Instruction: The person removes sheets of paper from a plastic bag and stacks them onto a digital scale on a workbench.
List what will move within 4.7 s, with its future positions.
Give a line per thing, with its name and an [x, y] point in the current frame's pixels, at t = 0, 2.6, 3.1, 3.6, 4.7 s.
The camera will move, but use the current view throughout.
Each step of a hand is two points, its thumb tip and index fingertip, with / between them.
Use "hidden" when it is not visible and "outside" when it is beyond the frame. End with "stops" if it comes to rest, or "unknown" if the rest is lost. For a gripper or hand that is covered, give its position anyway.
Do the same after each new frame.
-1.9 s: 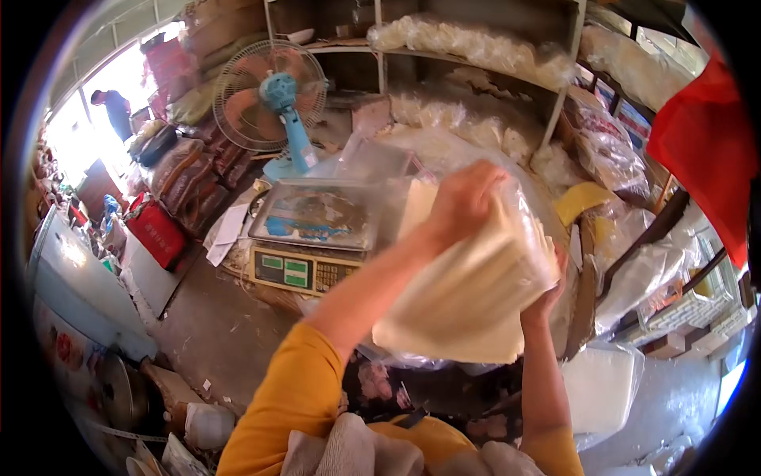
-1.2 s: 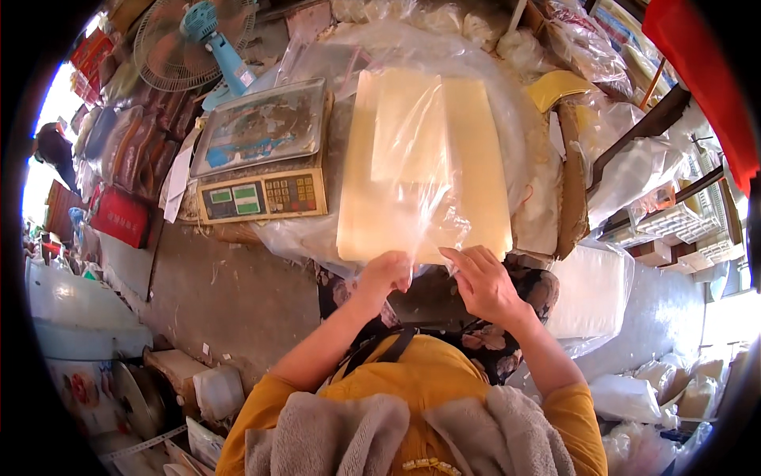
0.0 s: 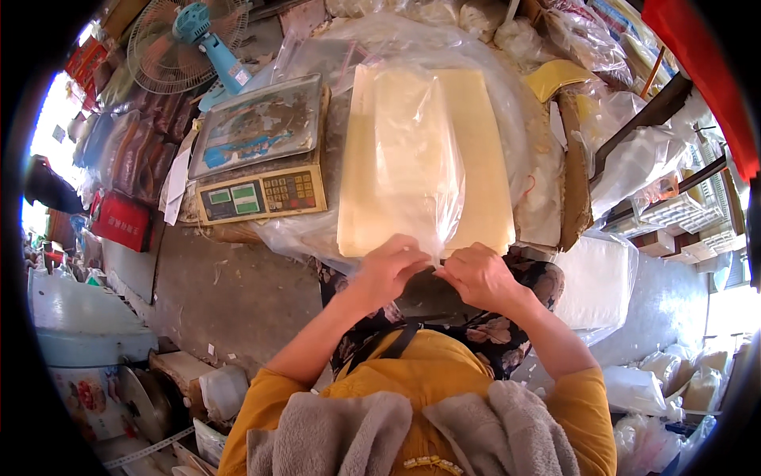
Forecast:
left hand: [422, 264]/[423, 258] [371, 414]/[311, 384] [411, 437]/[415, 440] [419, 451]/[442, 464] outside

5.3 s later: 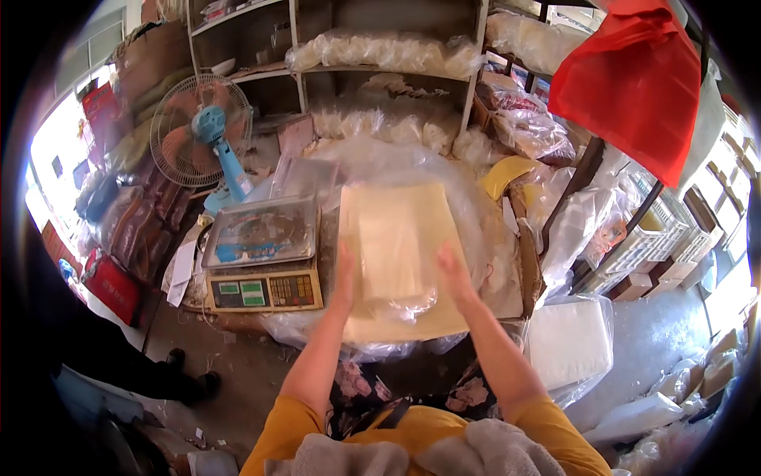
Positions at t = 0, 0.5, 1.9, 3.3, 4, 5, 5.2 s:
bagged bundle of folded cream sheets: [392, 252] [415, 250] [401, 239] stops
clear plastic bag: hidden hidden [574, 241] [407, 359] [439, 360] [437, 365] [449, 366]
left hand: [379, 253]/[364, 239] [379, 271]/[366, 256] [434, 331]/[436, 310] [399, 368]/[389, 327] [418, 352]/[421, 359] [438, 372]/[436, 376] [428, 364]/[427, 370]
right hand: [434, 257]/[444, 242] [438, 286]/[443, 269] [566, 254]/[565, 260] [439, 363]/[439, 361] [463, 356]/[473, 359] [457, 372]/[465, 367] [474, 368]/[481, 366]

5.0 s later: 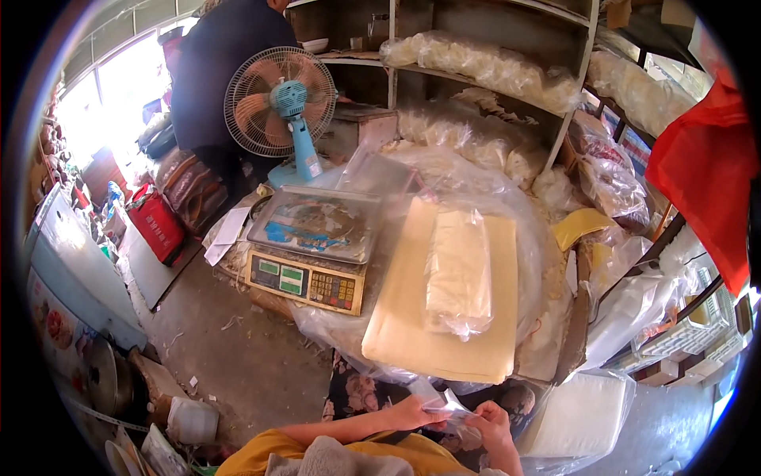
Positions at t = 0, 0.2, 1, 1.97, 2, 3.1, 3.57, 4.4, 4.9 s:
bagged bundle of folded cream sheets: [459, 271] [459, 271] [459, 271] [459, 271] [459, 271] [486, 324] [486, 302] [474, 325] [472, 285]
clear plastic bag: [449, 407] [461, 411] [465, 400] [485, 336] [487, 315] [538, 350] [526, 296] [472, 327] [473, 287]
left hand: [448, 415]/[444, 418] [441, 404]/[438, 409] [429, 383]/[436, 371] [412, 295]/[418, 289] [418, 293]/[423, 288] [450, 364]/[462, 365] [403, 297]/[410, 293] [434, 326]/[430, 327] [482, 224]/[493, 219]
right hand: [467, 419]/[476, 416] [485, 418]/[492, 418] [531, 390]/[530, 382] [537, 326]/[520, 314] [531, 318]/[514, 307] [545, 329]/[529, 312] [504, 342]/[499, 340] [476, 341]/[481, 331] [525, 296]/[528, 281]

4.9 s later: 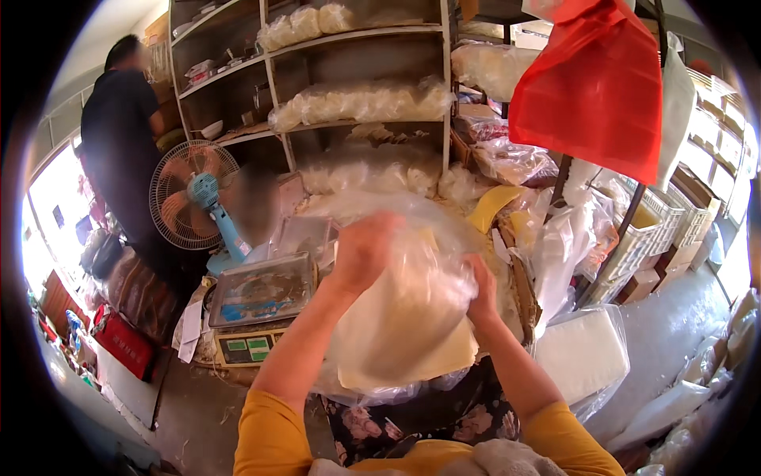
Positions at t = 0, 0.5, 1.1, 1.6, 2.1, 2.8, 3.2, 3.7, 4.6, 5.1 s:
bagged bundle of folded cream sheets: [410, 292] [395, 297] [395, 297] [395, 297] [400, 313] [400, 310] [402, 311] [403, 318] [398, 313] [506, 190]
clear plastic bag: [407, 292] [395, 310] [399, 307] [395, 308] [402, 320] [401, 317] [403, 317] [405, 322] [398, 317] [509, 189]
left hand: [387, 238]/[394, 230] [373, 372]/[380, 361] [414, 384]/[419, 378] [412, 382]/[416, 384] [381, 373]/[381, 367] [423, 382]/[425, 366] [426, 377]/[422, 375] [428, 383]/[424, 381] [385, 346]/[384, 336] [455, 342]/[450, 314]
right hand: [459, 282]/[456, 269] [452, 376]/[453, 371] [424, 371]/[425, 369] [428, 373]/[434, 367] [455, 373]/[457, 372] [433, 384]/[423, 376] [434, 382]/[438, 369] [431, 392]/[430, 381] [418, 338]/[418, 330] [514, 221]/[514, 214]

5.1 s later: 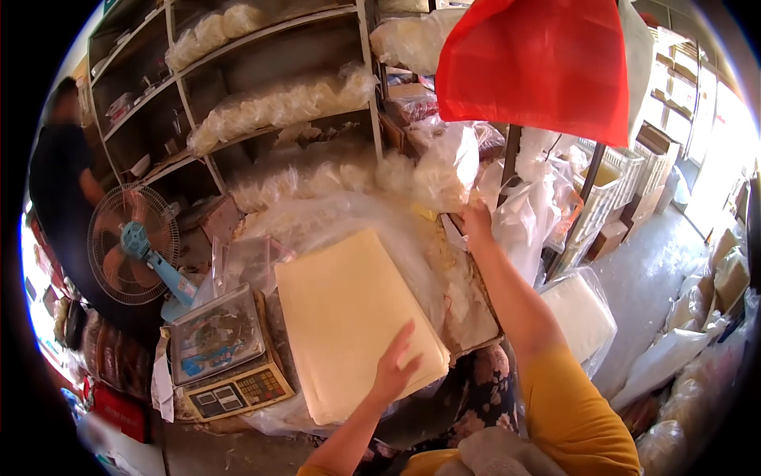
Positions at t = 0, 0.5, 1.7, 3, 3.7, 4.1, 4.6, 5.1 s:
thin cream sheet: [354, 321] [354, 321] [348, 325] [357, 336] [353, 313] [353, 313] [332, 351] [358, 345]
left hand: [419, 358]/[406, 327] [375, 457]/[379, 452] [324, 412]/[315, 396] [334, 400]/[336, 388] [361, 379]/[338, 352] [357, 384]/[341, 360] [297, 375]/[268, 364] [353, 380]/[331, 358]
right hand: [459, 207]/[458, 198] [468, 344]/[463, 340] [351, 405]/[352, 405] [432, 373]/[416, 367] [428, 327]/[432, 313] [396, 351]/[388, 331] [367, 369]/[340, 364] [407, 353]/[410, 336]

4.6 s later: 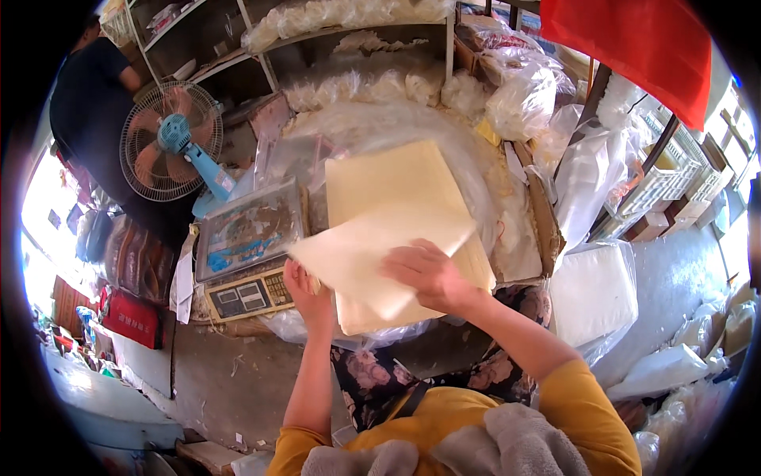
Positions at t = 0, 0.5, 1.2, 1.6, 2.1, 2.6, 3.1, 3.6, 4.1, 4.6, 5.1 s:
thin cream sheet: [380, 252] [403, 254] [402, 258] [405, 251] [403, 259] [401, 280] [265, 222] [255, 235] stops
thin cream sheet: [390, 190] [390, 190] [390, 190] [390, 190] [390, 190] [390, 190] [390, 190] [390, 190] [390, 190] [376, 234] [415, 184]
left hand: [335, 275]/[307, 259] [391, 291]/[373, 263] [365, 268]/[355, 258] [390, 261]/[374, 241] [389, 265]/[374, 244] [384, 286]/[367, 269] [267, 264]/[252, 248] [346, 308]/[328, 284] [364, 327]/[345, 297] [389, 305]/[380, 282] [399, 297]/[377, 269]
right hand: [415, 278]/[389, 266] [450, 273]/[456, 256] [448, 262]/[459, 253] [433, 247]/[442, 222] [422, 258]/[422, 235] [419, 275]/[427, 269] [525, 391]/[511, 365] [594, 453]/[593, 461] [360, 319]/[362, 302] [383, 290]/[383, 271] [432, 216]/[413, 203]

